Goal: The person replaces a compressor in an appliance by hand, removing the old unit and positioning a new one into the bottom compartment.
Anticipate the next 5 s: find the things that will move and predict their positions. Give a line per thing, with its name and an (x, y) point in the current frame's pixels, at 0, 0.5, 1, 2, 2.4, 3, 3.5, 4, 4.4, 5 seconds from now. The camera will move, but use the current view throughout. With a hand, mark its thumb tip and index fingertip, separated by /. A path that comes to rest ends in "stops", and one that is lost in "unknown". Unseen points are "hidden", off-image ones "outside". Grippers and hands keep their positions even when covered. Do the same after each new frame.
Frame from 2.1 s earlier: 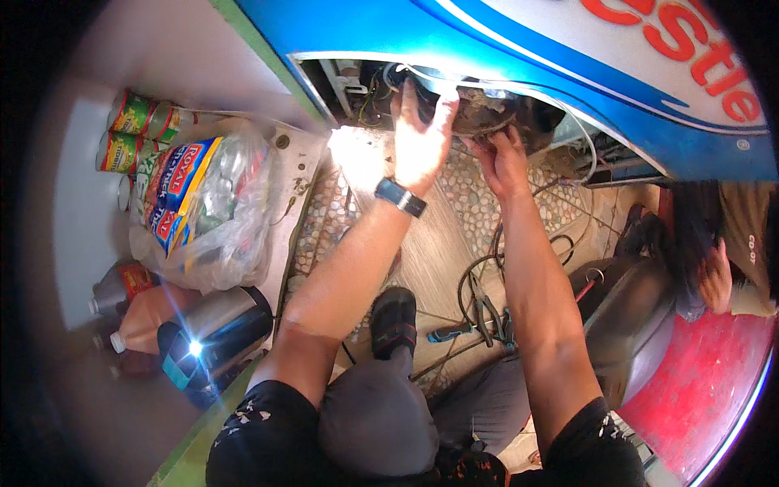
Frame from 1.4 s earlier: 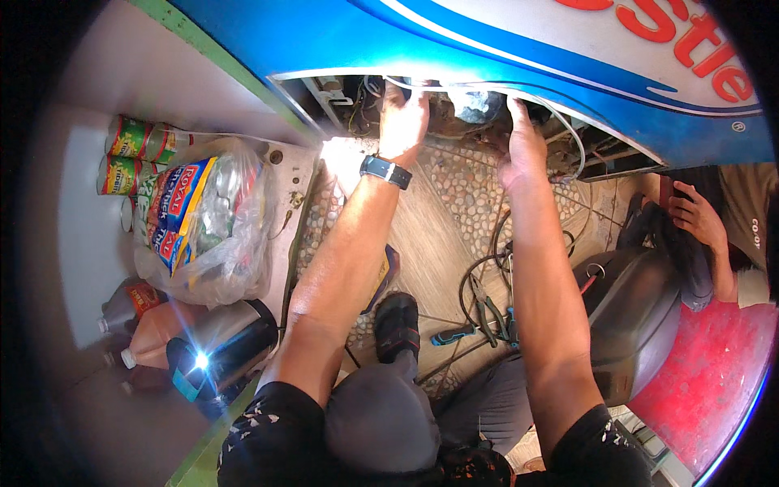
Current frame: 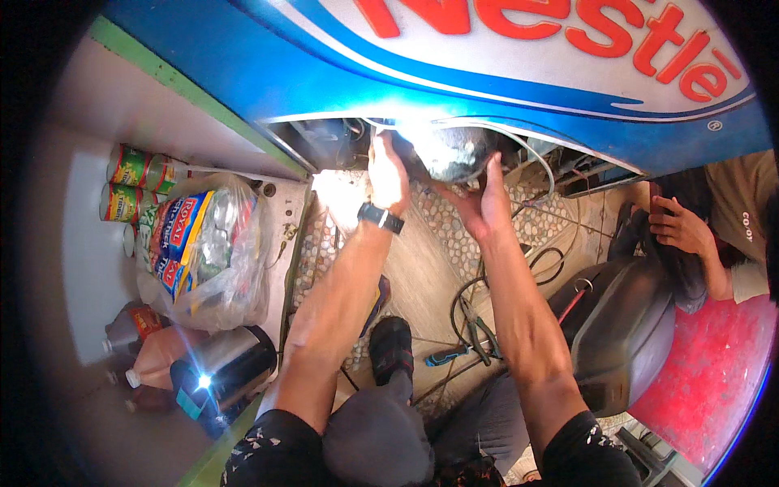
dusty old compressor: (448, 149) (459, 183) (461, 258) (464, 258) (464, 260) (470, 253) (475, 240) (474, 236) (477, 237) (463, 247)
left hand: (379, 133)/(392, 126) (409, 180)/(402, 152) (428, 261)/(418, 234) (405, 244)/(403, 233) (427, 248)/(418, 225) (476, 298)/(494, 243) (484, 277)/(494, 215) (481, 268)/(488, 204) (482, 265)/(489, 199) (480, 287)/(490, 225)
right hand: (501, 154)/(476, 149) (508, 219)/(482, 201) (511, 272)/(491, 258) (512, 272)/(495, 269) (502, 300)/(489, 294) (477, 294)/(468, 286) (462, 306)/(464, 294) (451, 323)/(458, 305) (440, 341)/(446, 320) (485, 297)/(474, 285)

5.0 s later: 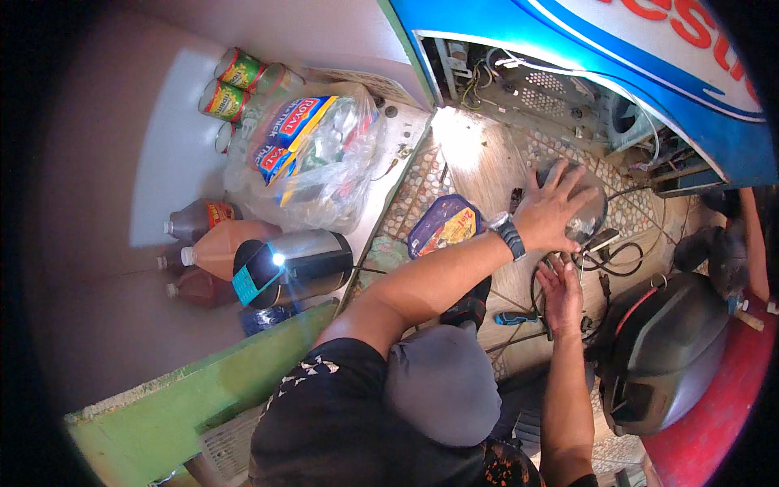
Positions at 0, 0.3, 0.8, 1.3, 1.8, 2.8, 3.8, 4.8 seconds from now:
dusty old compressor: (567, 203) (573, 214) (557, 217) (553, 216) (552, 216) (639, 238) (678, 258) (767, 254)
left hand: (572, 249)/(594, 190) (569, 271)/(597, 219) (536, 173)/(534, 172) (533, 164)/(538, 174) (535, 164)/(537, 178) (608, 181)/(616, 192) (689, 202)/(683, 216) (618, 308)/(623, 289)
right hand: (571, 264)/(561, 254) (572, 269)/(558, 260) (573, 258)/(553, 251) (580, 253)/(561, 239) (580, 253)/(563, 239) (681, 279)/(652, 259) (717, 316)/(679, 290) (696, 308)/(705, 295)

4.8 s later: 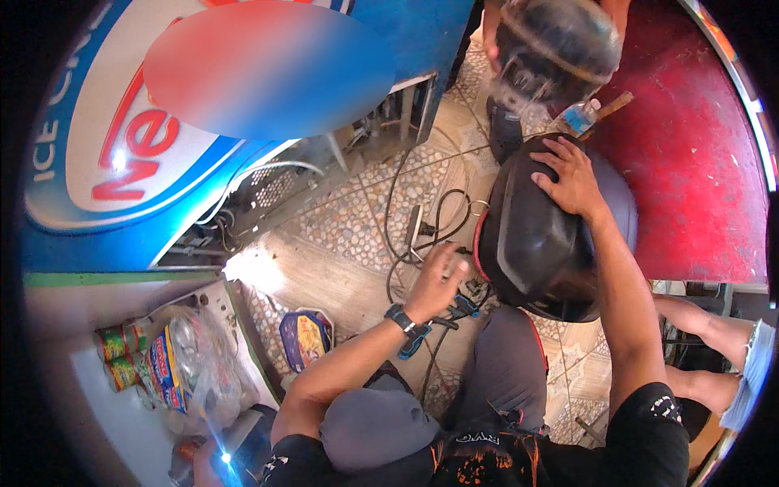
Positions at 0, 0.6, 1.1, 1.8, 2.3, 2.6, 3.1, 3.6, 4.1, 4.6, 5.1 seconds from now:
black rubber grommet: (202, 303) (202, 303) (202, 303) hidden hidden hidden hidden (205, 298) (218, 294) (337, 271) (348, 275)
black rubber grommet: hidden hidden (188, 308) hidden hidden hidden hidden hidden hidden (338, 276) (345, 282)
left hand: (465, 265)/(458, 243) (489, 302)/(482, 272) (384, 295)/(381, 279) (217, 304)/(214, 299) (216, 287)/(209, 287) (213, 302)/(206, 295) (213, 304)/(202, 292) (209, 300)/(202, 294) (212, 287)/(208, 284) (344, 275)/(338, 263) (367, 287)/(367, 272)
right hand: (537, 175)/(536, 155) (575, 201)/(571, 178) (539, 211)/(540, 188) (422, 303)/(417, 295) (394, 312)/(391, 305) (399, 306)/(397, 298) (375, 272)/(371, 265) (308, 171)/(305, 157) (310, 165)/(308, 155) (302, 173)/(307, 157) (300, 174)/(302, 157)

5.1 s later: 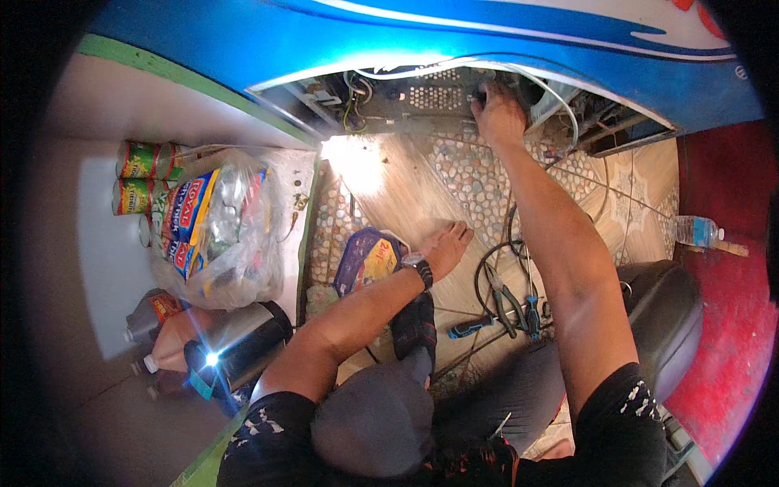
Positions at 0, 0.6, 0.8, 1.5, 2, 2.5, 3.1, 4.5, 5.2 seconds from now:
clean black compressor: hidden (669, 214) (669, 214) (669, 214) (669, 214) (669, 214) (640, 217) (445, 194) (450, 194)
left hand: (462, 245)/(470, 232) (414, 256)/(397, 228) (408, 262)/(390, 234) (536, 253)/(537, 215) (563, 255)/(574, 238) (569, 214)/(566, 210) (613, 214)/(601, 217) (409, 157)/(417, 171) (413, 146)/(417, 165)
right hand: (476, 99)/(487, 86) (483, 211)/(496, 191) (571, 272)/(574, 262) (588, 287)/(596, 276) (568, 322)/(581, 306) (678, 243)/(681, 228) (659, 175)/(636, 180) (472, 184)/(490, 187) (462, 189)/(499, 193)

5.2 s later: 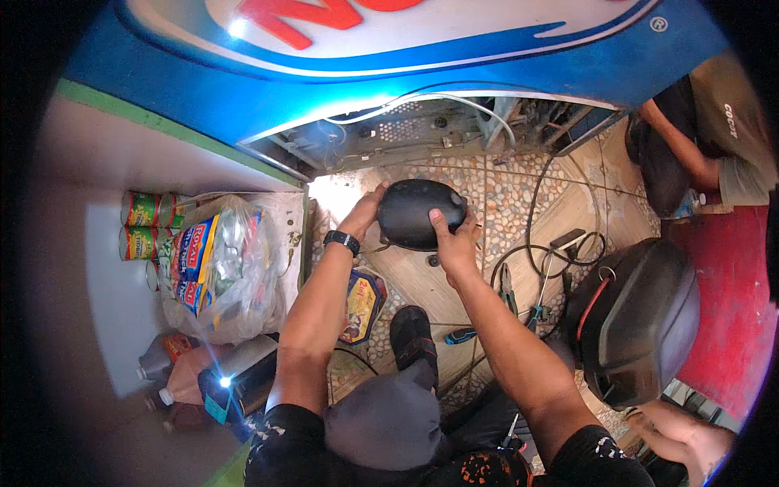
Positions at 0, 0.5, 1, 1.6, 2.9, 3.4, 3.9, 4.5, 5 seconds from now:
clean black compressor: (420, 214) (431, 215) (440, 221) (437, 224) (428, 246) stops
black rubber grommet: (445, 254) (445, 254) (445, 254) (457, 277) (469, 217) stops
left hand: (386, 178)/(394, 195) (423, 257)/(442, 181) (421, 262)/(445, 191) (419, 267)/(445, 198) (431, 295)/(460, 248) stops
right hand: (434, 210)/(471, 208) (444, 266)/(459, 248) (443, 270)/(459, 253) (447, 278)/(459, 269) (465, 205)/(463, 206) (467, 208)/(465, 210) (462, 209)/(463, 214) (471, 219)/(468, 215) (477, 223)/(469, 218)

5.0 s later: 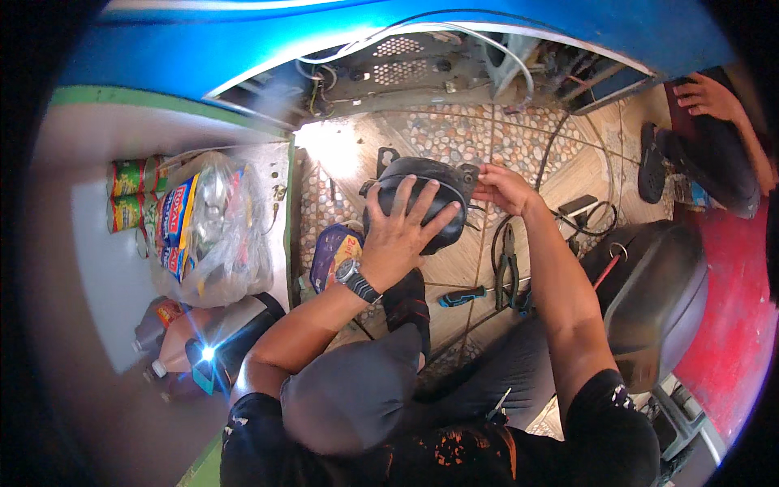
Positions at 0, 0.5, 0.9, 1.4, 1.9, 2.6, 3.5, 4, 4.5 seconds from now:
clean black compressor: (416, 203) (421, 189) (428, 178) (422, 178) (422, 178) (412, 172) (416, 206) stops
left hand: (421, 257)/(456, 207) (425, 232)/(459, 173) (431, 222)/(455, 148) (366, 170)/(361, 159) (354, 183)/(351, 182) (347, 165)/(348, 158) (384, 153)/(394, 149) (389, 170)/(399, 158) (389, 162)/(396, 159)
right hand: (477, 178)/(468, 172) (490, 246)/(491, 236) (452, 215)/(471, 166) (432, 254)/(434, 227) (424, 248)/(425, 233) (393, 212)/(392, 141) (394, 252)/(379, 207) stops

